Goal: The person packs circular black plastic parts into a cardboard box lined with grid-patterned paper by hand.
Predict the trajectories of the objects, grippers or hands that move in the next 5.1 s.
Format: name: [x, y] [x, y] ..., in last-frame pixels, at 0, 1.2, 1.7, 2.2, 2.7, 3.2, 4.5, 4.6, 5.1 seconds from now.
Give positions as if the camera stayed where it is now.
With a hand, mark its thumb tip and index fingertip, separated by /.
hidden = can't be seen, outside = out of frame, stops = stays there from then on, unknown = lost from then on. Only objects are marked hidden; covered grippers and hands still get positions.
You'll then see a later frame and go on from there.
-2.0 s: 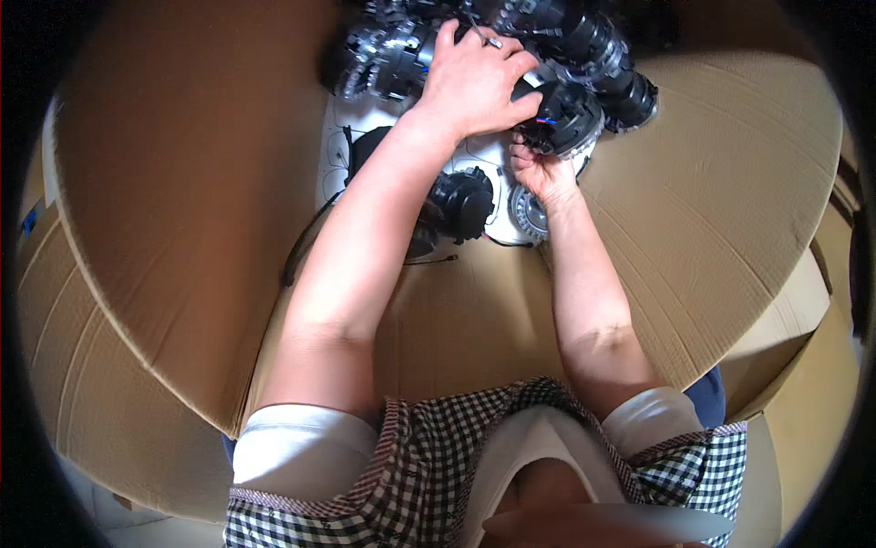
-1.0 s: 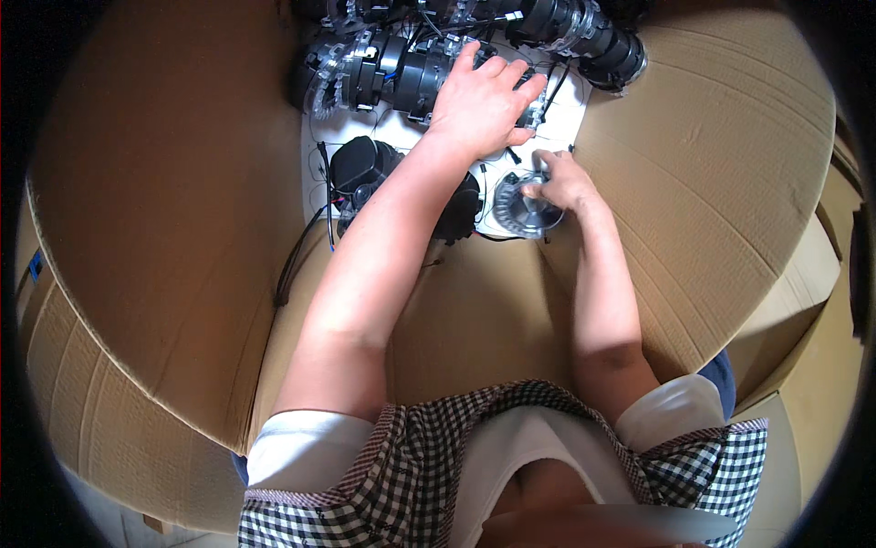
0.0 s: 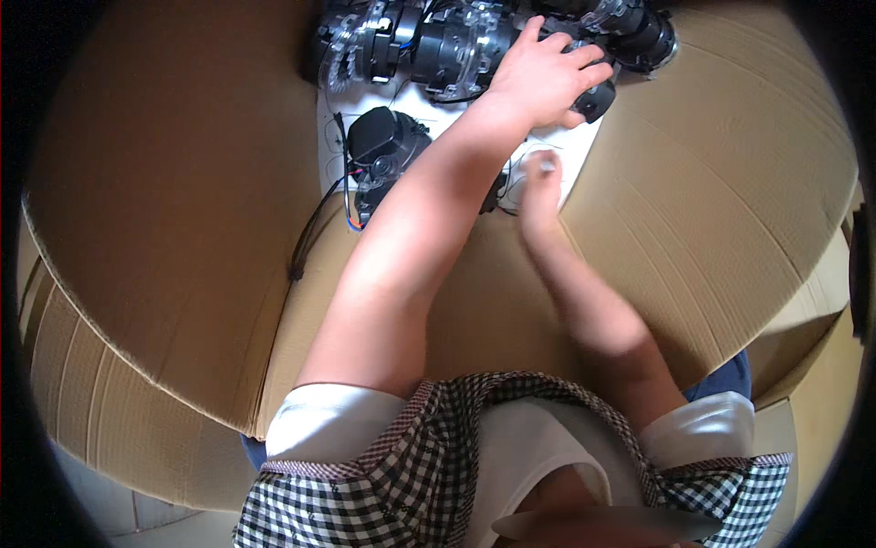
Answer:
round black lamp part with clear lens: [586, 90] [604, 80] [599, 88] [597, 87] hidden hidden hidden hidden hidden
round black lamp part with cable: [487, 189] [609, 143] [571, 154] [624, 101] [613, 87] hidden hidden hidden hidden
left hand: [574, 108]/[606, 70] [588, 113]/[617, 67] [582, 115]/[613, 67] [586, 114]/[612, 66] [591, 112]/[615, 75] [330, 356]/[299, 305] [238, 299]/[195, 302] [235, 298]/[196, 298] [221, 344]/[188, 330]
right hand: [527, 153]/[534, 150] [570, 150]/[611, 117] [569, 176]/[613, 133] [634, 95]/[653, 85] [612, 55]/[647, 31] [503, 173]/[492, 143] [506, 270]/[491, 266] [509, 259]/[488, 256] [495, 243]/[480, 235]

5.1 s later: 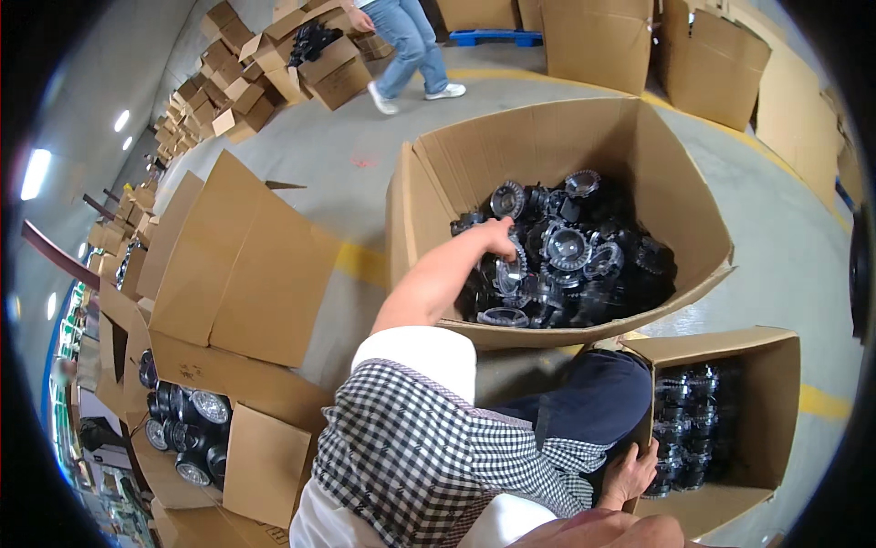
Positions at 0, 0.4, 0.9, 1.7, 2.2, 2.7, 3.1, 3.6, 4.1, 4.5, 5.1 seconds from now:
black lamp part with angular back: [645, 402] [645, 402] [645, 402] [645, 402] [645, 402] [635, 401] [631, 392] [640, 386] stops
round black lamp part with colored wires: [641, 411] [641, 411] [641, 411] [641, 411] [641, 411] [641, 411] [637, 409] [657, 411] [652, 404] [664, 406] [659, 410]
round black lamp part with clear lens: hidden hidden hidden hidden hidden hidden [689, 417] [689, 417] [689, 417] [657, 421] [684, 425]
round black lamp part with ribbed clear rim: [511, 269] [552, 198] [665, 449] [671, 461] [652, 467] [664, 444] stops
round black lamp part with silver reflector: hidden [590, 171] [704, 463] [654, 488] [615, 487] [631, 483] stops
left hand: [507, 261]/[508, 224] [534, 187]/[540, 151] [661, 398]/[706, 365] [652, 444]/[660, 416] [613, 464]/[611, 450] [625, 409]/[619, 388] [621, 401]/[623, 376] [638, 376]/[644, 370] [644, 404]/[639, 378] [625, 409]/[645, 384] [619, 405]/[643, 390]
right hand: [631, 455]/[636, 446] [626, 447]/[636, 437] [698, 468]/[727, 433] [649, 468]/[646, 474] [590, 492]/[593, 490] [626, 406]/[623, 411] [602, 406]/[622, 401] [631, 424]/[637, 406] [644, 409]/[640, 411] [602, 417]/[613, 418] [619, 441]/[633, 434]

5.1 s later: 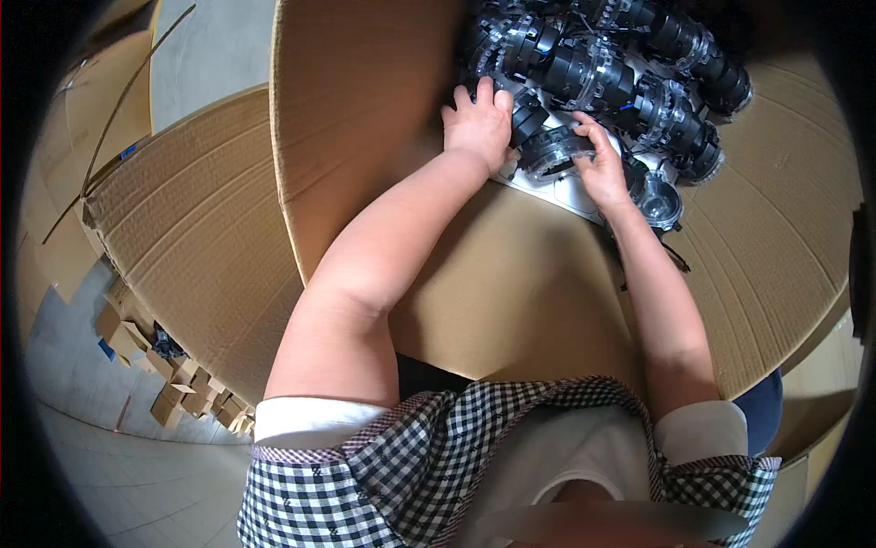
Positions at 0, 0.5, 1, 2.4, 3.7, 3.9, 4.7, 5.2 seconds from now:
black lamp part with angular back: [487, 107] [495, 101] [481, 98] [487, 95] [461, 107] stops
round black lamp part with ribbed clear rim: [630, 179] [630, 179] [630, 179] [630, 179] [600, 163] [579, 180] [559, 213] [571, 192]
left hand: [506, 145]/[494, 97] [510, 151]/[507, 110] [481, 69]/[473, 71] [515, 122]/[486, 80] unknown
right hand: [574, 155]/[572, 130] [591, 141]/[579, 136] [522, 155]/[527, 141] [518, 155]/[539, 146] [630, 174]/[634, 139] [640, 178]/[633, 152] [587, 243]/[548, 196] [574, 216]/[591, 171]

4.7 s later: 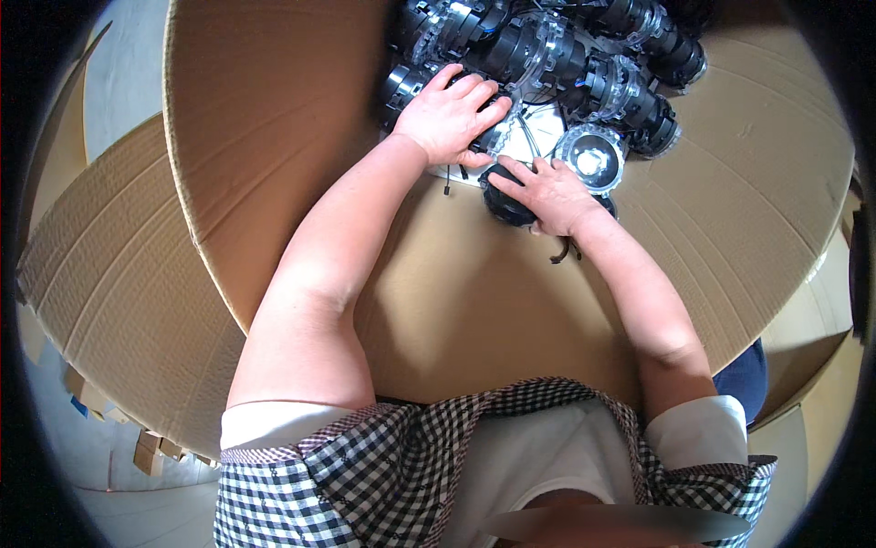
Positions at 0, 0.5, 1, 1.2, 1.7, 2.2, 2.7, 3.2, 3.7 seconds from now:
round black lamp part with ribbed clear rim: [511, 193] [522, 172] [529, 178] [538, 137] [537, 131] [536, 128] [527, 128] hidden hidden
round black lamp part with silver reflector: [590, 158] [590, 158] [590, 158] [590, 158] [590, 158] [587, 156] [573, 155] [561, 153] [562, 154]
round black lamp part with clear lens and cable: [597, 212] [597, 212] [597, 212] [597, 212] [597, 212] [597, 212] [597, 212] [573, 203] [597, 177]
left hand: [486, 156]/[505, 99] [483, 158]/[506, 101] [482, 163]/[496, 105] [483, 163]/[500, 109] [506, 169]/[538, 114] [504, 158]/[549, 129] [508, 165]/[545, 129] [541, 169]/[575, 133] [542, 172]/[575, 137]
right hand: [542, 221]/[499, 177] [527, 196]/[543, 149] [531, 186]/[550, 158] [534, 147]/[567, 143] [534, 146]/[546, 125] [592, 163]/[610, 160] [561, 165]/[549, 175] [583, 181]/[598, 176] [601, 182]/[631, 172]

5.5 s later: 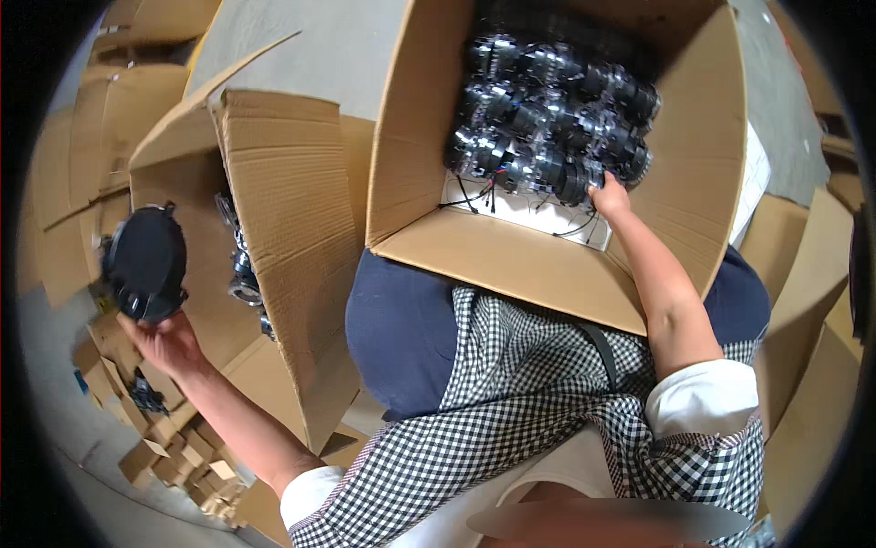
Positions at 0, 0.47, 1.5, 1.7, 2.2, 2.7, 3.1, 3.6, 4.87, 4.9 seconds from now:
round black lamp part with clear lens and cable: [597, 181] hidden hidden hidden [596, 171] [596, 164] [594, 164] [589, 164] hidden hidden
round black lamp part with flat back and wires: [145, 263] [551, 200] [583, 175] [586, 170] [621, 192] [625, 192] [622, 197] [615, 198] hidden hidden
left hand: [125, 322]/[126, 285] [580, 150]/[585, 162] [556, 228]/[575, 220] [566, 227]/[584, 216] [558, 221]/[581, 211] [580, 211]/[603, 208] [591, 210]/[601, 201] [596, 198]/[600, 192] [500, 152]/[511, 111] [501, 143]/[505, 102]
right hand: [589, 188]/[607, 171] [582, 157]/[579, 175] [594, 156]/[585, 169] [582, 157]/[583, 162] [621, 179]/[637, 187] [631, 177]/[642, 183] [628, 188]/[651, 185] [616, 201]/[632, 189] [605, 137]/[612, 117] [626, 138]/[633, 113]

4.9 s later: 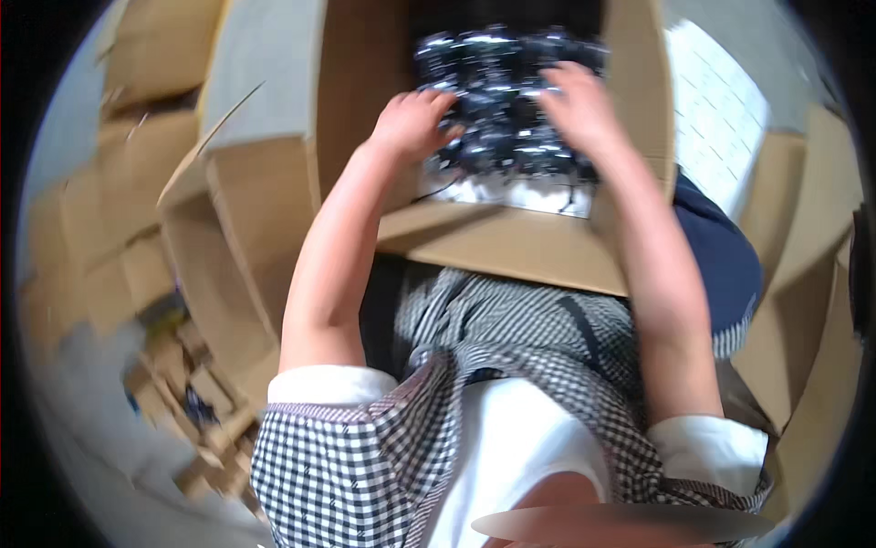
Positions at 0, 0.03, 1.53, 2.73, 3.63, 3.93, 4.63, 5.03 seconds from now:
round black lamp part with domed back: hidden hidden [355, 245] [335, 241] [374, 268] [577, 218] [591, 185] [388, 195]
round black lamp part with scalloped clear lens: hidden hidden [301, 220] [301, 220] [305, 216] [306, 214] [244, 231] [323, 222]
left hand: [442, 141]/[444, 103] [433, 132]/[431, 97] [353, 247]/[331, 250] [340, 237]/[326, 221] [252, 298]/[227, 247] [318, 215]/[308, 215] [230, 257]/[238, 247] [281, 217]/[287, 175]
right hand: [532, 100]/[540, 80] [546, 93]/[551, 68] [496, 209]/[475, 175] [493, 202]/[471, 172] [369, 300]/[364, 185] [590, 208]/[560, 161] [636, 203]/[620, 137] [426, 206]/[388, 63]

